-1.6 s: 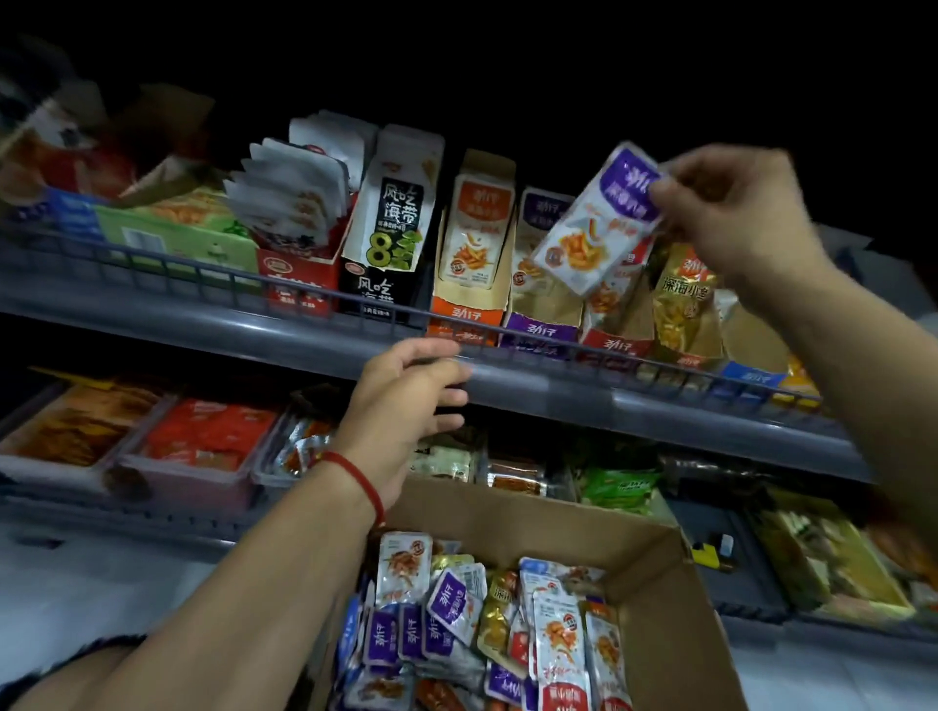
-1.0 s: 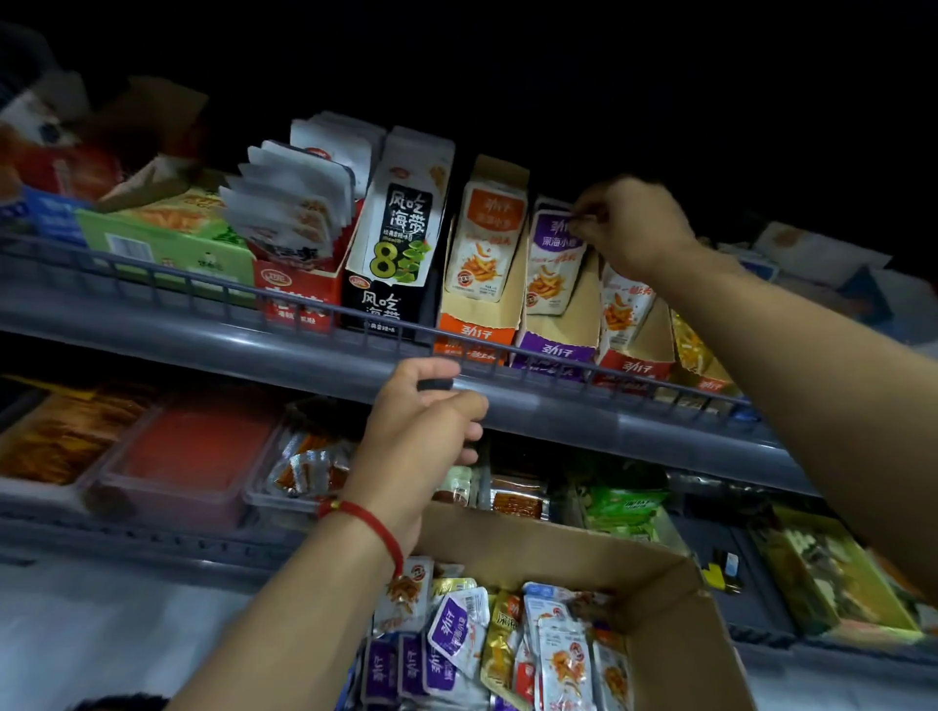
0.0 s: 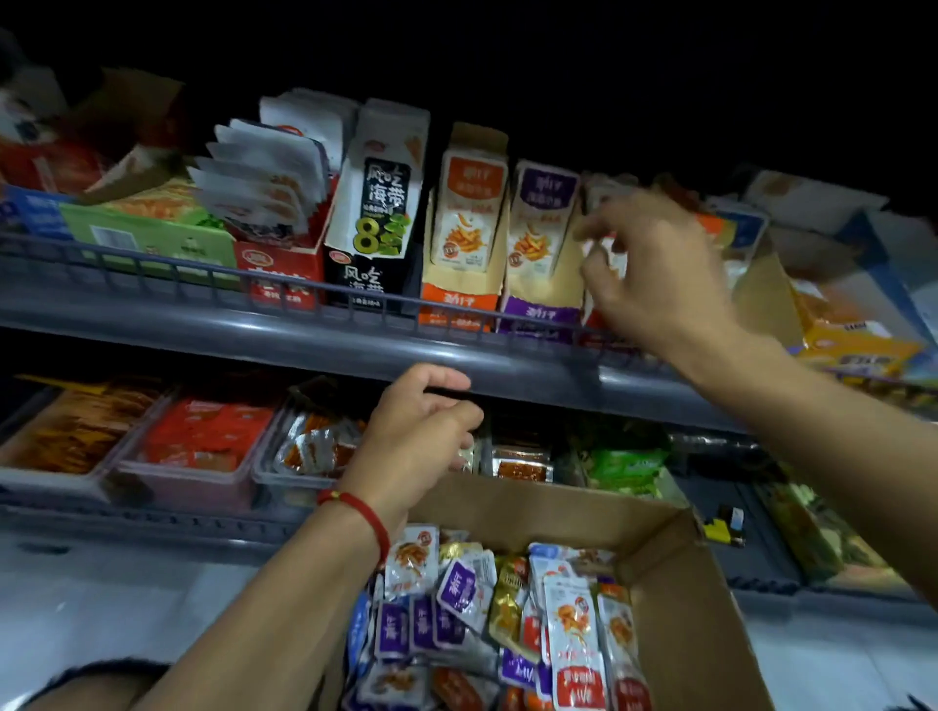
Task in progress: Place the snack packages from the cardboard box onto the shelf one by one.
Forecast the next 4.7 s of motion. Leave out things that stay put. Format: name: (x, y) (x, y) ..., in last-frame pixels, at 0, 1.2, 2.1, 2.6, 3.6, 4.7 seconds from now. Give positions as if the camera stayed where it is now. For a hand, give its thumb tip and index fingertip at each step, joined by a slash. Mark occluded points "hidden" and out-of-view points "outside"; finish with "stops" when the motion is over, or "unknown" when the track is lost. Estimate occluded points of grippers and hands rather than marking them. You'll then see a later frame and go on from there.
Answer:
purple and white snack packet: (412, 561) (538, 589) (617, 444) (629, 208) (538, 226) (539, 226)
left hand: (479, 409)/(472, 381) (547, 523)/(554, 526) (581, 466)/(573, 451) (518, 398)/(518, 377) (511, 416)/(509, 395) (433, 556)/(444, 530)
right hand: (601, 242)/(589, 234) (570, 547)/(563, 512) (683, 441)/(666, 423) (696, 179)/(699, 166) (568, 182)/(570, 170) (574, 598)/(552, 573)

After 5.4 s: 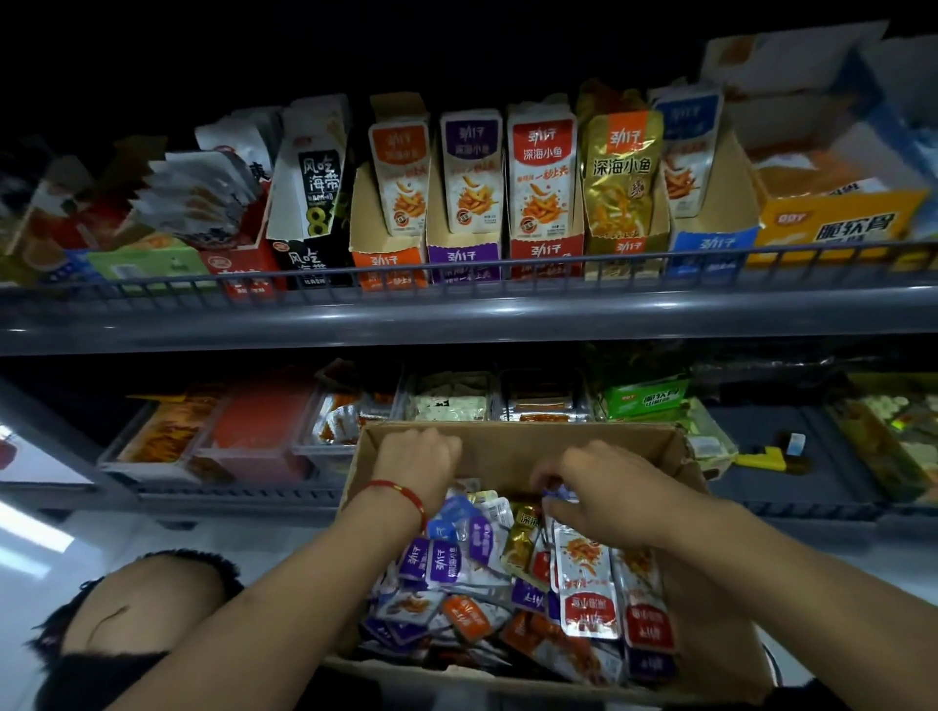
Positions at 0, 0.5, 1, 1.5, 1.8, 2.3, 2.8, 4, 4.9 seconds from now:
blue and white snack packet: (456, 516) (537, 397) (612, 286) (771, 85) (708, 134) (683, 160) (680, 162) (697, 153) (697, 153)
blue and white snack packet: (582, 494) (582, 494) (582, 494) (582, 494) (582, 494) (582, 494) (582, 494) (582, 494) (602, 456)
left hand: (438, 460)/(448, 451) (487, 387)/(485, 383) (550, 289)/(553, 285) (666, 268)/(690, 223) (682, 293)/(709, 220) (680, 295)/(711, 218) (680, 310)/(702, 227) (536, 497)/(552, 474) (584, 414)/(579, 399)
right hand: (539, 498)/(532, 483) (571, 392)/(561, 384) (671, 271)/(657, 274) (849, 12)/(841, 15) (740, 72)/(742, 63) (697, 111)/(695, 97) (702, 111)/(708, 77) (646, 411)/(630, 407) (615, 450)/(622, 458)

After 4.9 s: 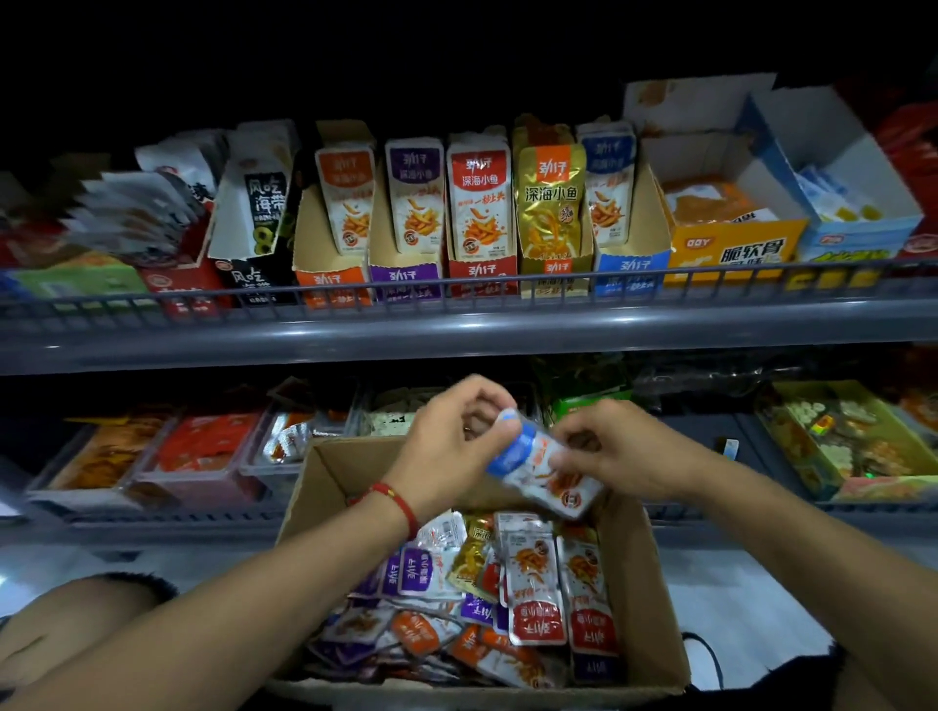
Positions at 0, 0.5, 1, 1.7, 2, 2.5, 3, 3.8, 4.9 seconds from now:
blue and white snack packet: (542, 465) (591, 374) (606, 351) (648, 137) (616, 196) (608, 193) (608, 194) (607, 186) (607, 186)
orange and white snack packet: (424, 632) (424, 632) (424, 632) hidden hidden hidden hidden (425, 633) (437, 470)
left hand: (518, 424)/(513, 410) (564, 419)/(564, 406) (563, 370)/(564, 357) (621, 291)/(651, 240) (616, 297)/(649, 244) (621, 304)/(649, 246) (615, 306)/(652, 242) (406, 623)/(418, 589) (392, 412)/(402, 398)
right hand: (549, 457)/(555, 465) (603, 391)/(588, 376) (648, 329)/(634, 322) (672, 96)/(671, 87) (626, 165)/(624, 130) (623, 152)/(633, 128) (628, 153)/(643, 127) (496, 545)/(506, 529) (438, 460)/(416, 464)

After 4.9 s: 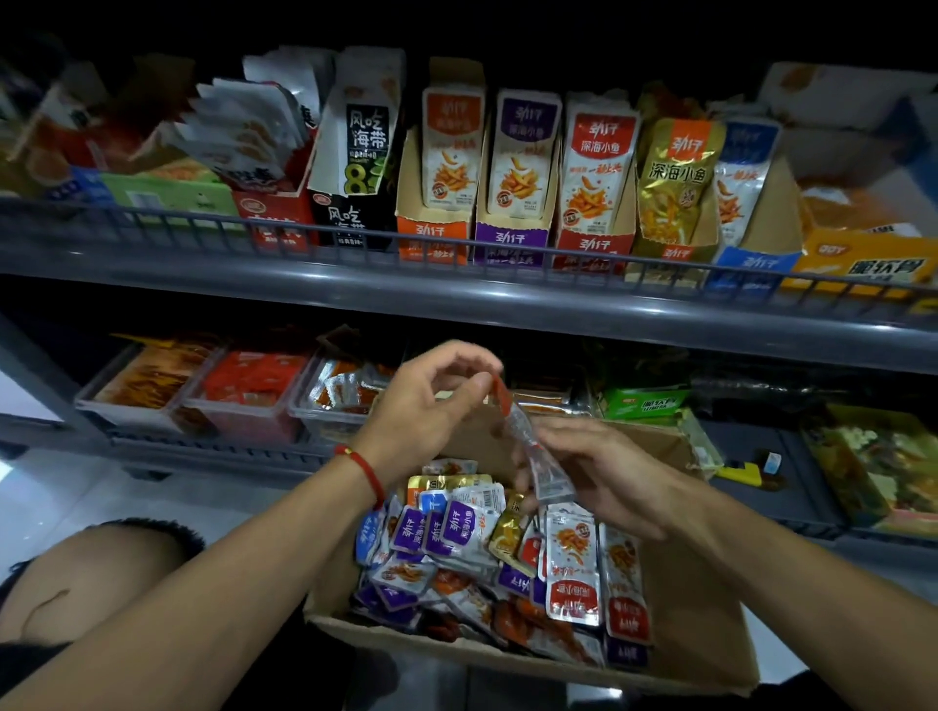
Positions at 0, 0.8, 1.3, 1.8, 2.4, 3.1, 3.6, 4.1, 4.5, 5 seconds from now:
orange and white snack packet: (531, 444) (509, 331) (465, 80) (438, 145) (441, 149) (449, 149) stops
blue and white snack packet: (369, 534) (369, 534) (369, 534) (369, 534) (369, 534) (369, 534) (418, 501) (471, 467) (515, 438) (592, 391)
left hand: (486, 379)/(498, 366) (468, 361)/(480, 330) (419, 260)/(423, 222) (429, 277)/(437, 214) (432, 280)/(439, 214) (410, 316)/(427, 299) unknown
right hand: (529, 434)/(499, 435) (549, 289)/(543, 297) (500, 25)/(503, 25) (444, 105)/(450, 88) (442, 113)/(459, 102) (491, 174)/(485, 176) (533, 500)/(532, 499) (520, 502)/(514, 501) (521, 441)/(517, 432) (626, 352)/(613, 357)

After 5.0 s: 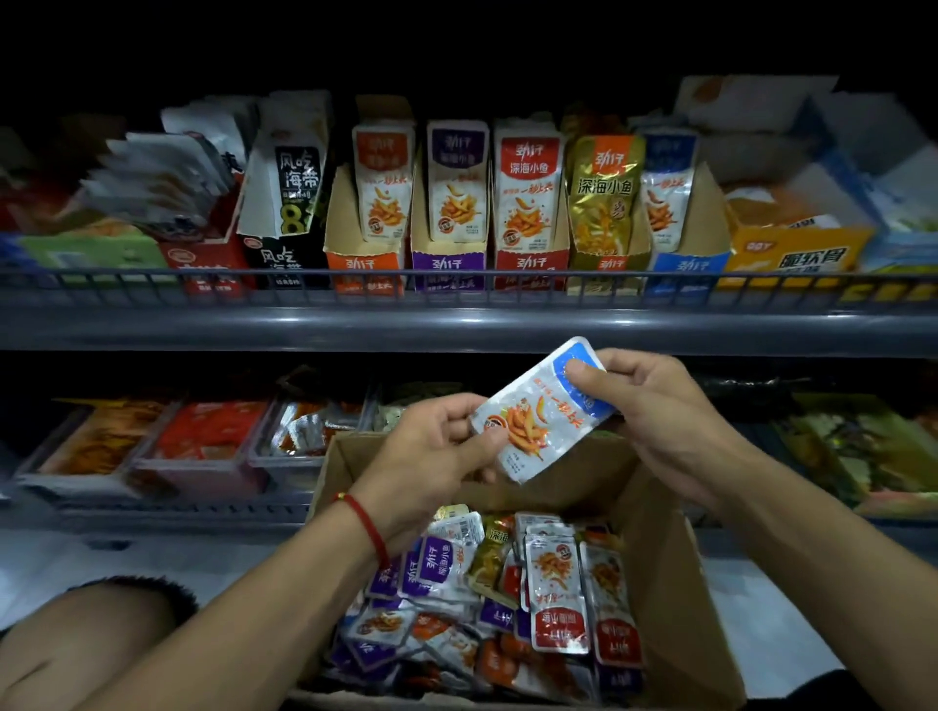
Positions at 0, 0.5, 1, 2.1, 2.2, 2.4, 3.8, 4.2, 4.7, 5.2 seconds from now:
blue and white snack packet: (544, 409) (671, 302) (714, 147) (668, 188) (668, 188) (674, 184) (666, 187) stops
red and white snack packet: (555, 592) (555, 592) (555, 592) (555, 592) (555, 592) (555, 592) (533, 534) (534, 448) (559, 256) (533, 163)
left hand: (507, 437)/(512, 422) (609, 341)/(592, 327) (649, 314)/(688, 259) (658, 315)/(681, 274) (661, 317)/(683, 273) (651, 325)/(681, 279) (518, 518)/(516, 511) (491, 455)/(496, 438) (485, 325)/(483, 312) (452, 333)/(459, 268)
right hand: (571, 367)/(561, 372) (697, 255)/(684, 276) (713, 101)/(712, 93) (672, 177)/(677, 119) (674, 173)/(680, 112) (689, 168)/(691, 120) (567, 482)/(563, 478) (573, 433)/(570, 436) (611, 207)/(602, 220) (528, 110)/(537, 106)

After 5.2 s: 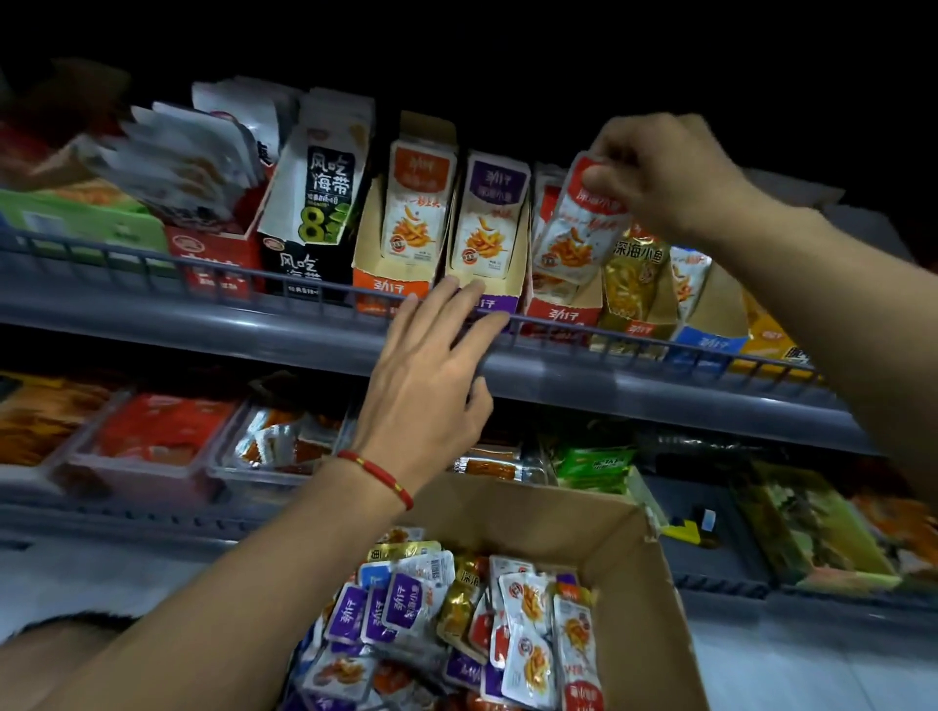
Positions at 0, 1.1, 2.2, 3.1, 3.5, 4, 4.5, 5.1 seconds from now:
red and white snack packet: (582, 220) (562, 242) (554, 233) (554, 233) (554, 233) (554, 233) hidden hidden
red and white snack packet: (577, 652) (577, 652) (579, 677) (563, 475) (595, 371) (589, 228) (564, 247) (563, 249)
left hand: (477, 376)/(495, 310) (461, 382)/(490, 314) (562, 647)/(567, 610) (524, 480)/(524, 459) (531, 390)/(529, 390) (467, 363)/(486, 321) (459, 365)/(481, 321) (484, 446)/(498, 436)
right hand: (588, 169)/(594, 165) (583, 210)/(586, 169) (619, 473)/(600, 459) (617, 475)/(617, 491) (665, 352)/(651, 363) (623, 180)/(629, 174) (583, 202)/(597, 175) (591, 298)/(582, 282)

